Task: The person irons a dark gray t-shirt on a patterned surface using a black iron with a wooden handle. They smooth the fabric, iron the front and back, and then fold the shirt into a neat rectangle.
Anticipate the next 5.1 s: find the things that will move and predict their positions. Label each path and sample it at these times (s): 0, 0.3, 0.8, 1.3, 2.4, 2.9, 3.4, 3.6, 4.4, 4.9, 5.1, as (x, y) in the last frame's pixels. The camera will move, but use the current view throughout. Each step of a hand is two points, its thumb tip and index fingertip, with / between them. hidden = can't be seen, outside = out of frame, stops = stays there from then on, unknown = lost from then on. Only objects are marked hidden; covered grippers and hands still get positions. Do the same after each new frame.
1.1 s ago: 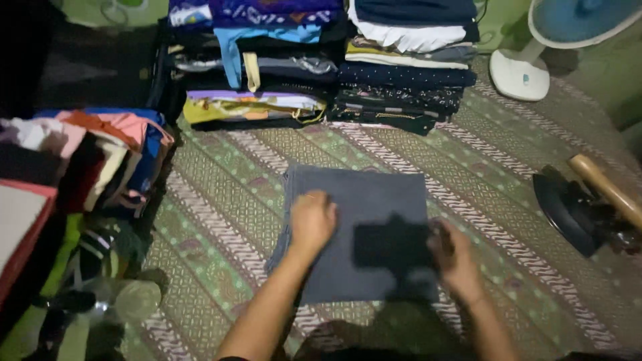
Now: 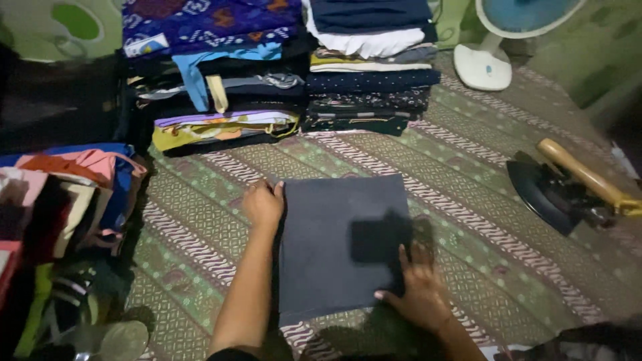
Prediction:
left hand: (278, 185)/(267, 190) (268, 184)/(262, 188) (336, 212)/(321, 183) (307, 245)/(289, 221) (287, 324)/(290, 316) (333, 290)/(327, 268) (316, 243)/(294, 222) (331, 205)/(316, 183) (280, 190)/(275, 190) (278, 184)/(274, 185) (282, 182)/(280, 178)
right hand: (377, 293)/(403, 245) (370, 281)/(398, 240) (362, 220)/(383, 188) (369, 225)/(390, 198) (433, 305)/(431, 298) (408, 291)/(408, 270) (396, 255)/(424, 231) (357, 211)/(377, 184) (382, 189)/(393, 174) (395, 180)/(401, 180) (395, 180)/(402, 173)

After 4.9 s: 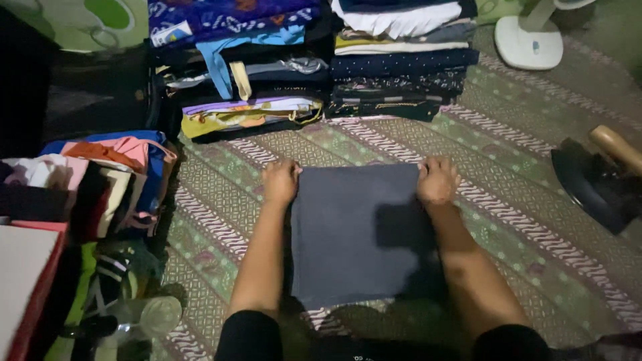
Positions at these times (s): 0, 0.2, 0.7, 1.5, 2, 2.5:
left hand: (298, 172)/(294, 172) (302, 169)/(300, 166) (343, 201)/(325, 181) (318, 307)/(323, 293) (300, 311)/(308, 303) (294, 314)/(285, 305)
right hand: (419, 168)/(425, 168) (418, 169)/(426, 161) (395, 187)/(416, 169) (417, 310)/(418, 284) (444, 305)/(438, 294) (314, 316)/(310, 302)

